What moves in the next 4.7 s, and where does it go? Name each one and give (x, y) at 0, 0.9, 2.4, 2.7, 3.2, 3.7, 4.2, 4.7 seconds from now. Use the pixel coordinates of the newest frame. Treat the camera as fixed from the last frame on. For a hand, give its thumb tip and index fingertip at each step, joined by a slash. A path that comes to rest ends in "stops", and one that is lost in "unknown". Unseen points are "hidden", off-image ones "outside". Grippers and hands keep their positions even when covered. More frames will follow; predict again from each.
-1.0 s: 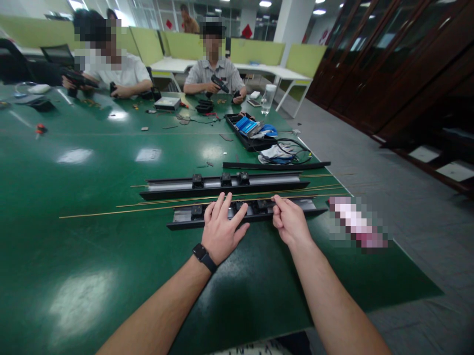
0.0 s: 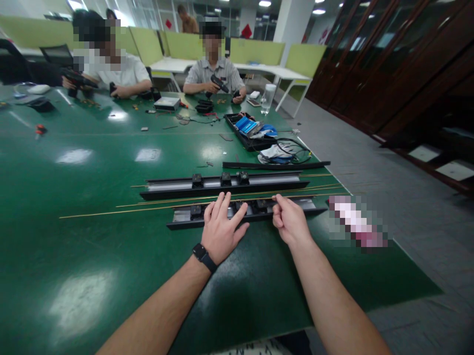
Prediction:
long thin brass rod: (198, 205) (192, 205) (186, 206) (184, 206) (181, 206) (181, 206) (181, 205) (176, 206)
small black socket module: (196, 211) (191, 211) (185, 212) stops
left hand: (246, 224)/(247, 206) (245, 224)/(247, 206) (247, 223)/(247, 206) (246, 224)/(247, 206) (246, 224)/(246, 205) (229, 207)/(217, 191) stops

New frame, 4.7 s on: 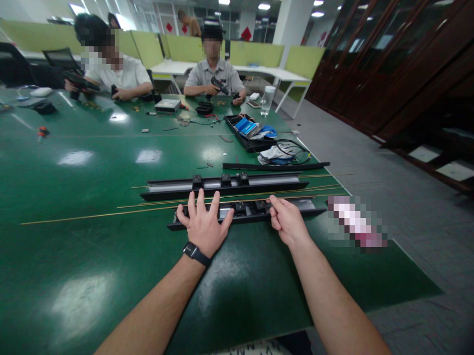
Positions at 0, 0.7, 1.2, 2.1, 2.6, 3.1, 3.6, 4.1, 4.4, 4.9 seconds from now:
long thin brass rod: (176, 207) (173, 207) (169, 208) (164, 208) stops

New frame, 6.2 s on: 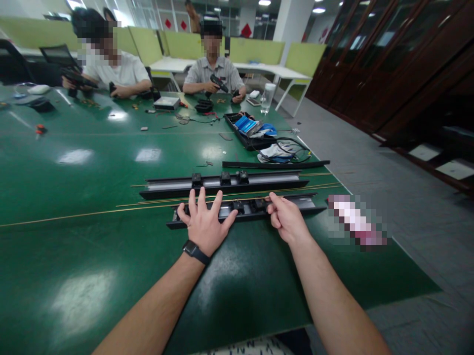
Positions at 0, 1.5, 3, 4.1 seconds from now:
left hand: (233, 210)/(221, 193) (233, 210)/(224, 194) (234, 211)/(224, 194) (236, 212)/(238, 199)

